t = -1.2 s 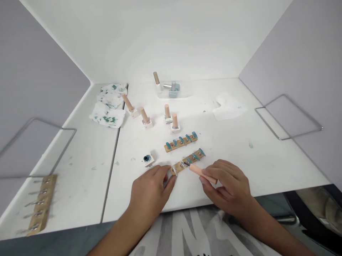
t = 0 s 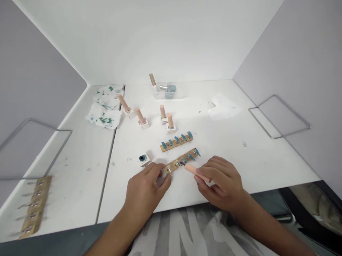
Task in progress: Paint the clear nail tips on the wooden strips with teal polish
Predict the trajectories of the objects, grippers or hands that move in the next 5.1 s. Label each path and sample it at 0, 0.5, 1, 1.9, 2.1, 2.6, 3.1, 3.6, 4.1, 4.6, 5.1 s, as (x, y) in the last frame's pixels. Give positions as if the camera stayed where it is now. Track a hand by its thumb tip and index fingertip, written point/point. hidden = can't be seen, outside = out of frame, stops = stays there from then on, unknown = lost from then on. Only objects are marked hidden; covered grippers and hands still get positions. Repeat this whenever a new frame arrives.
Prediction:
polish brush with peach cap handle: (194, 171) (196, 172) (195, 176) (192, 174) (194, 173) (196, 175) (204, 160) (211, 161) (210, 162) (203, 171) (200, 174)
open square white bottle of teal polish: (144, 159) (144, 159) (144, 159) (144, 159) (144, 159) (144, 159) (144, 159) (144, 159) (138, 164) (158, 177) (162, 178)
left hand: (166, 175)/(164, 170) (165, 175)/(165, 170) (165, 175)/(164, 171) (166, 175)/(164, 173) (165, 175)/(164, 172) (165, 175)/(164, 173) (164, 179)/(162, 171) (148, 167)/(142, 153) (142, 169)/(141, 160) (157, 185)/(165, 176) (160, 187)/(166, 179)
right hand: (200, 176)/(199, 178) (201, 178)/(201, 181) (201, 181)/(199, 183) (197, 178)/(196, 181) (199, 176)/(198, 179) (200, 178)/(198, 177) (209, 166)/(208, 159) (215, 166)/(216, 159) (215, 168)/(216, 160) (212, 176)/(207, 166) (207, 179)/(202, 170)

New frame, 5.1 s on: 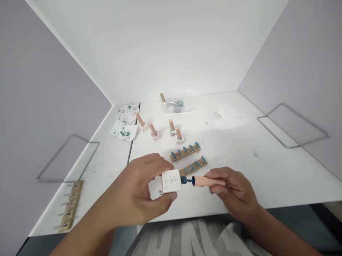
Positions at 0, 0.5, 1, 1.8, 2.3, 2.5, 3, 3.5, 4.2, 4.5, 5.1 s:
polish brush with peach cap handle: (206, 181) (203, 185) (201, 187) (198, 188) (201, 187) (201, 188) (201, 188) (206, 183) (202, 172) (198, 172) (196, 173)
open square white bottle of teal polish: (172, 181) (176, 183) (178, 180) (175, 182) (173, 180) (170, 180) (169, 181) (162, 180) (154, 167) stops
left hand: (170, 190)/(175, 183) (174, 193)/(176, 188) (179, 190)/(178, 189) (173, 192)/(178, 187) (173, 191)/(176, 184) (171, 192)/(173, 184) (171, 191)/(173, 184) (163, 188)/(166, 178) (154, 172)/(152, 164) (156, 172)/(152, 163) (168, 200)/(166, 184)
right hand: (213, 187)/(208, 177) (208, 189)/(204, 181) (204, 194)/(198, 185) (203, 195)/(198, 188) (207, 193)/(202, 184) (209, 194)/(203, 185) (208, 195)/(202, 187) (213, 189)/(208, 181) (207, 178)/(205, 176) (205, 177)/(199, 174) (202, 177)/(196, 174)

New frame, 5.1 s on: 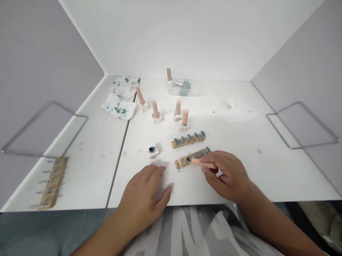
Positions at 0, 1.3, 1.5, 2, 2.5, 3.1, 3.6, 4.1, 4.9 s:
polish brush with peach cap handle: (201, 163) (199, 158) (203, 156) (200, 158) (203, 160) (197, 161) (199, 166) (202, 168) (202, 167)
left hand: (166, 186)/(165, 170) (176, 169)/(176, 162) (176, 169)/(176, 162) (176, 169)/(176, 162) (176, 169)/(176, 162) (175, 169)/(175, 164) stops
right hand: (206, 168)/(202, 165) (206, 162)/(202, 159) (207, 161)/(203, 158) (206, 164)/(201, 160) (207, 164)/(201, 160) (205, 168)/(197, 166) (207, 174)/(198, 170) (209, 176)/(199, 171) (210, 176)/(202, 172)

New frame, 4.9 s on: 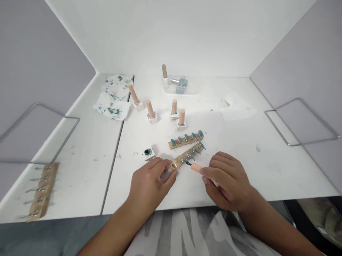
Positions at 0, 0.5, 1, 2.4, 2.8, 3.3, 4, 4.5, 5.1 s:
polish brush with peach cap handle: (200, 169) (201, 169) (199, 169) (202, 168) (199, 165) (200, 167) (205, 168) (204, 168) (212, 167)
left hand: (172, 172)/(171, 167) (173, 172)/(170, 168) (172, 173)/(170, 168) (172, 173)/(170, 169) (172, 172)/(171, 168) (171, 172)/(170, 168) (172, 172)/(170, 169) (171, 171)/(170, 168) (169, 177)/(162, 172)
right hand: (208, 178)/(200, 175) (208, 177)/(202, 175) (207, 178)/(200, 176) (210, 175)/(204, 175) (207, 172)/(202, 170) (207, 174)/(202, 172) (213, 174)/(208, 174) (210, 173)/(205, 172) (220, 173)/(216, 171)

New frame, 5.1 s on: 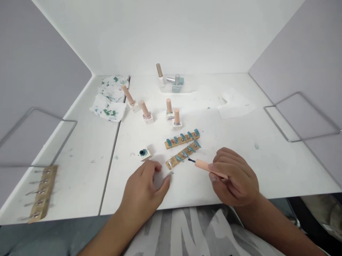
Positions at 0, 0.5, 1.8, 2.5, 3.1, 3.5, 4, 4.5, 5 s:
polish brush with peach cap handle: (206, 166) (212, 168) (210, 166) (209, 165) (209, 166) (202, 169) (186, 157) (186, 159) (189, 157)
wooden strip with teal and clear nail tips: (183, 154) (185, 154) (184, 150) (182, 150) (182, 150) (180, 151) (176, 153) stops
left hand: (165, 177)/(159, 172) (181, 185)/(181, 164) (179, 183)/(178, 159) (177, 181)/(178, 157) (177, 180)/(177, 157) stops
right hand: (215, 173)/(209, 171) (222, 174)/(218, 173) (219, 172)/(213, 170) (218, 173)/(213, 171) (218, 172)/(212, 171) (212, 175)/(205, 174) (191, 162)/(183, 158) (192, 163)/(183, 161) (195, 161)/(187, 160)

